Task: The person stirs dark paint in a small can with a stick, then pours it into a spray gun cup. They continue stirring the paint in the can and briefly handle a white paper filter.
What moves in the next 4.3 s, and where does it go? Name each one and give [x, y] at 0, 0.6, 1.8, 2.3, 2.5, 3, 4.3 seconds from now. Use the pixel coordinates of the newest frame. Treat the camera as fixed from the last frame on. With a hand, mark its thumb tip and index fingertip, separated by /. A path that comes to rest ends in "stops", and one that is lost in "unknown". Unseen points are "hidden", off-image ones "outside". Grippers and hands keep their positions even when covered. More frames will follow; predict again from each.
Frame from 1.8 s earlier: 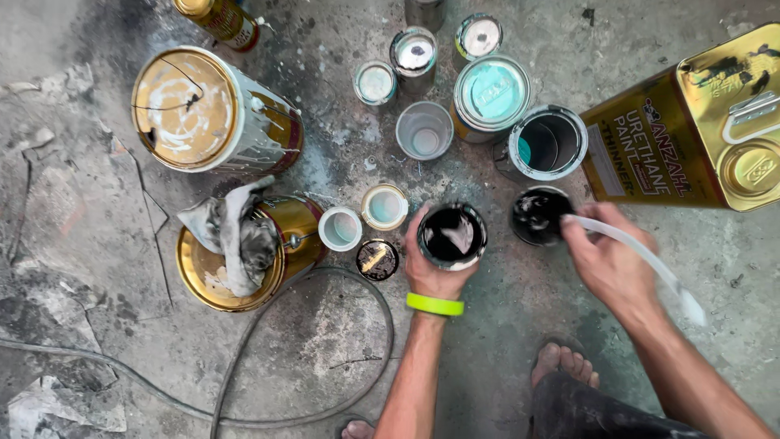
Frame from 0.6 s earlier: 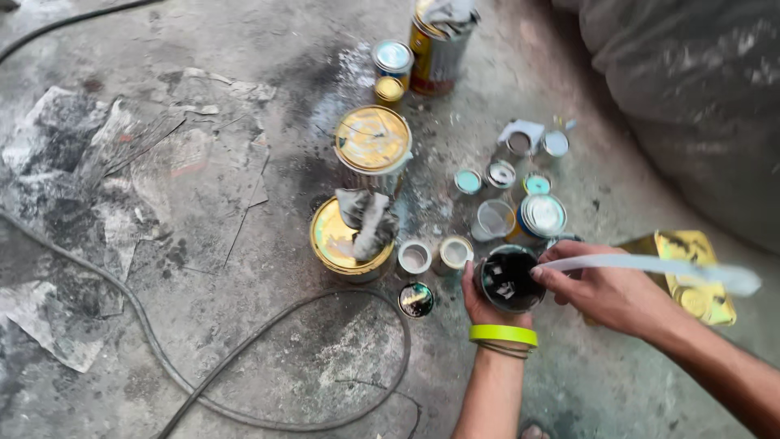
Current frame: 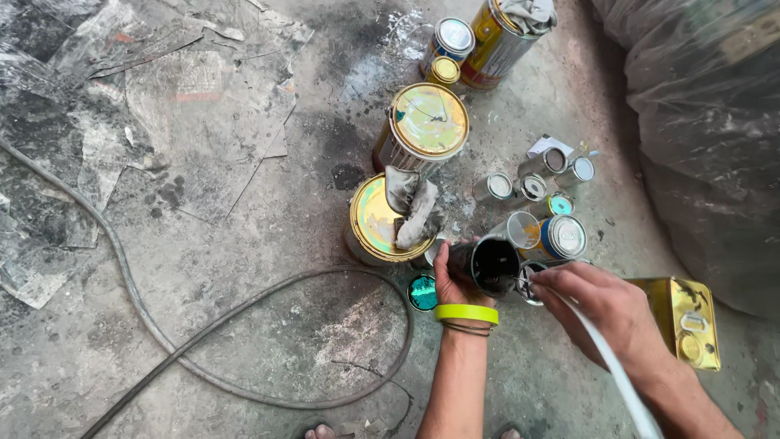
black-stained plastic mixing cup: [487, 265] [475, 284] [471, 288] [485, 292] [484, 292] [483, 291] [496, 279]
long white stirring stick: [597, 341] [561, 343] [568, 351] [582, 351] [579, 347] [570, 353] [637, 298]
left hand: [443, 247]/[456, 244] [438, 262]/[454, 256] [436, 270]/[454, 263] [442, 272]/[458, 268] [442, 271]/[458, 267] [441, 271]/[458, 266] [456, 266]/[468, 256]
right hand: [541, 296]/[537, 279] [518, 300]/[515, 288] [526, 308]/[526, 298] [533, 305]/[536, 299] [529, 304]/[534, 299] [529, 303]/[533, 295] [568, 287]/[570, 282]

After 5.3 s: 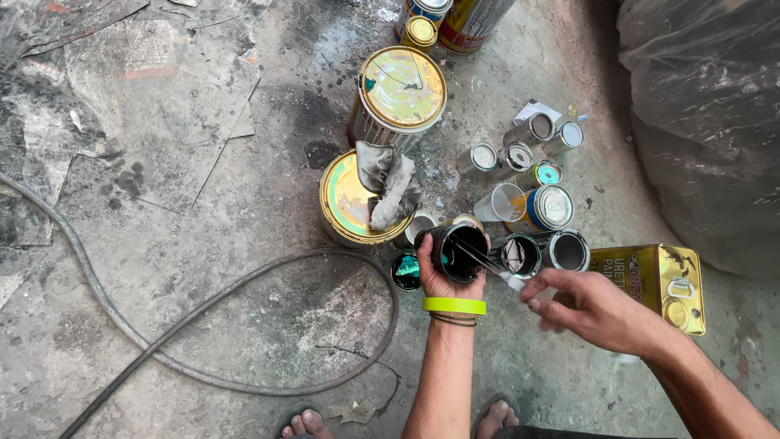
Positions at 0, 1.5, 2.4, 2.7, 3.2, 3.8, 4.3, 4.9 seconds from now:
black-stained plastic mixing cup: [459, 251] [462, 253] [461, 252] [457, 248] [476, 280] [469, 285] [474, 282] [475, 293]
long white stirring stick: [524, 288] [570, 273] [621, 295] [600, 288] [597, 297] [612, 312] [605, 310] [617, 322]
left hand: [425, 236]/[446, 222] [432, 232]/[453, 224] [423, 234]/[450, 225] [421, 233]/[445, 223] [445, 258]/[467, 253] [446, 264]/[444, 269] [457, 264]/[445, 271] [450, 267]/[473, 267]
right hand: [540, 303]/[523, 298] [576, 280]/[574, 265] [552, 274]/[571, 279] [570, 277]/[586, 281] [579, 297]/[584, 287] [532, 306]/[524, 286] [519, 306]/[516, 294] [539, 316]/[526, 296]

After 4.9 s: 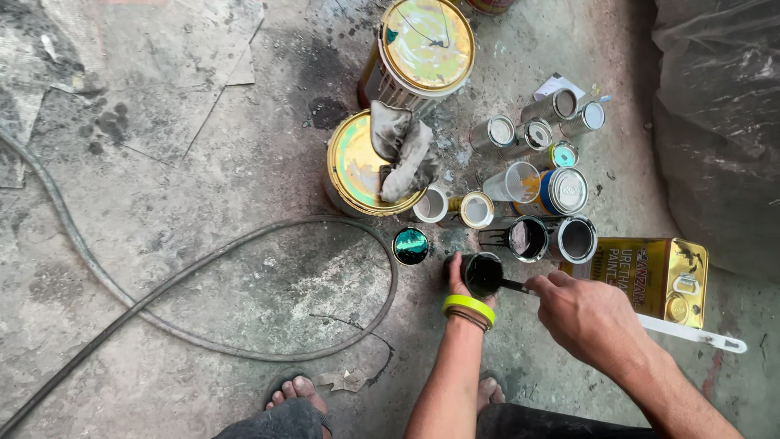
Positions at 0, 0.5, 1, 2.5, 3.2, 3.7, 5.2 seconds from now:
long white stirring stick: [628, 317] [624, 303] [621, 328] [575, 369] [570, 271] [495, 231] [523, 244]
small round paint can lid: [411, 245] [411, 245] [411, 245] [523, 244] stops
paint-stained gray rag: [403, 149] [403, 149] [403, 149] [403, 149] [403, 149] [403, 149] [504, 255]
left hand: [453, 245]/[476, 246] [413, 281]/[447, 295] [416, 269]/[399, 228] [506, 263]/[514, 240] [493, 299]/[510, 253] [427, 187]/[451, 195] [507, 245]/[509, 240]
right hand: [546, 304]/[533, 282] [546, 297]/[534, 283] [567, 326]/[549, 295] [568, 389]/[569, 365] [561, 292]/[568, 272] [497, 251]/[501, 236] [545, 270]/[547, 237]

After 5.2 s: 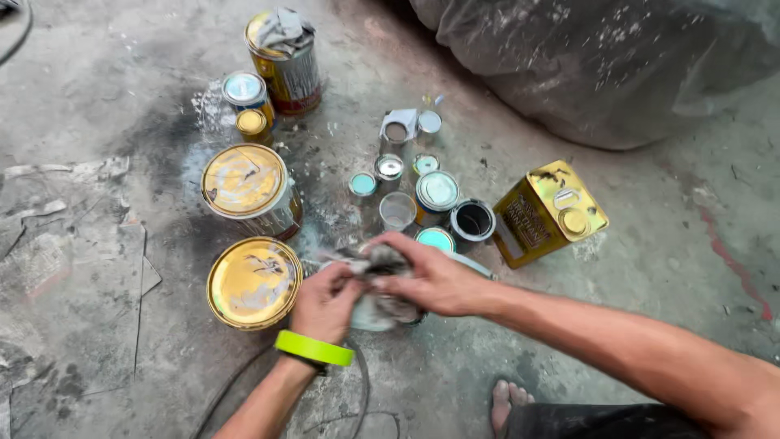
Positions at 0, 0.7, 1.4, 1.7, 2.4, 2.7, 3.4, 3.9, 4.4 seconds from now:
spray gun with metal cup: hidden outside outside outside hidden hidden [303, 424] [258, 411] [275, 394]
round white spray cup lid: hidden outside hidden hidden hidden hidden [296, 406] [331, 363] [370, 390]
small red and silver nozzle cap: hidden hidden hidden hidden hidden hidden hidden [281, 396] [298, 382]
long dark air hose: [244, 368] [244, 368] [244, 368] [287, 394] outside outside outside outside outside
left hand: [366, 278]/[370, 271] outside unknown

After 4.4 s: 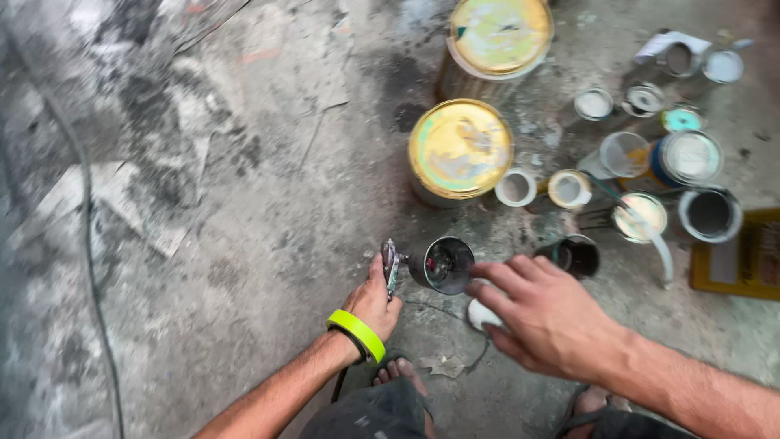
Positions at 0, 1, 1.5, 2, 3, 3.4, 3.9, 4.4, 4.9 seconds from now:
spray gun with metal cup: [427, 267] [522, 254] [533, 242] [560, 241] [562, 238] [479, 240] [376, 209] [385, 208] [373, 196]
small red and silver nozzle cap: [435, 267] [566, 271] [591, 260] [582, 259] [592, 255] [589, 247] [588, 249] [590, 251] [571, 249]
long dark air hose: [339, 385] [384, 351] [375, 334] [332, 356] [320, 351] [353, 349] [340, 337] [343, 319] [332, 296]
left hand: [395, 298]/[373, 253] [484, 292]/[469, 256] [488, 277]/[467, 241] [507, 281]/[484, 228] [508, 273]/[491, 217] [434, 268]/[416, 238] [350, 240]/[338, 232] [360, 234]/[331, 224] [341, 222]/[338, 215]
right hand: [503, 329]/[477, 285] [592, 305]/[558, 268] [592, 270]/[593, 262] [582, 274]/[585, 264] [593, 266]/[593, 255] [586, 259]/[583, 239] [588, 264]/[585, 243] [588, 264]/[584, 239] [572, 254]/[565, 242]

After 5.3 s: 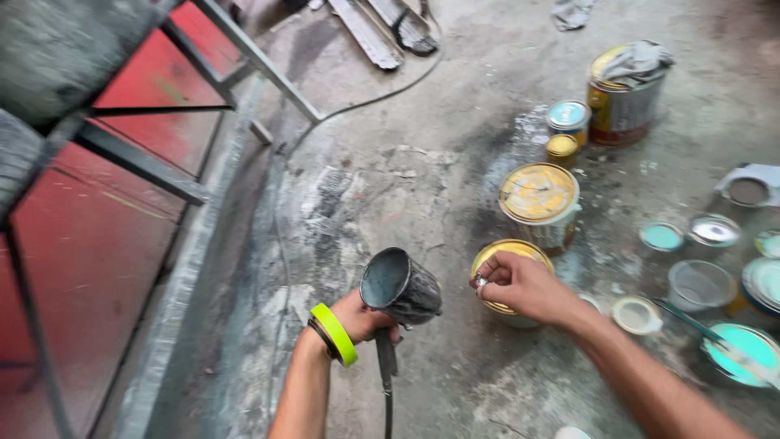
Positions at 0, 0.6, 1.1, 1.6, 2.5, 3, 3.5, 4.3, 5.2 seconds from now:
spray gun with metal cup: [397, 296] [390, 325] [405, 323] [417, 325] [415, 325] [403, 326] [398, 329] [404, 321] [453, 333]
small red and silver nozzle cap: [480, 284] [458, 297] [458, 301] [461, 300] [462, 302] [455, 303] [455, 309] [454, 304] hidden
long dark air hose: [389, 415] [408, 411] [412, 407] [419, 407] [414, 410] [402, 417] [407, 418] [414, 427] outside
left hand: [397, 322]/[406, 311] [404, 327]/[411, 304] [410, 321]/[424, 305] [427, 331]/[439, 305] [424, 335]/[435, 309] [405, 342]/[410, 324] [406, 341]/[415, 314] [413, 337]/[420, 318] [442, 348]/[437, 336]
right hand: [487, 294]/[485, 284] [462, 312]/[449, 290] [464, 315]/[452, 291] [462, 307]/[456, 296] [458, 297]/[457, 300] [462, 310]/[455, 299] [457, 322]/[449, 296] [456, 317]/[449, 295] outside

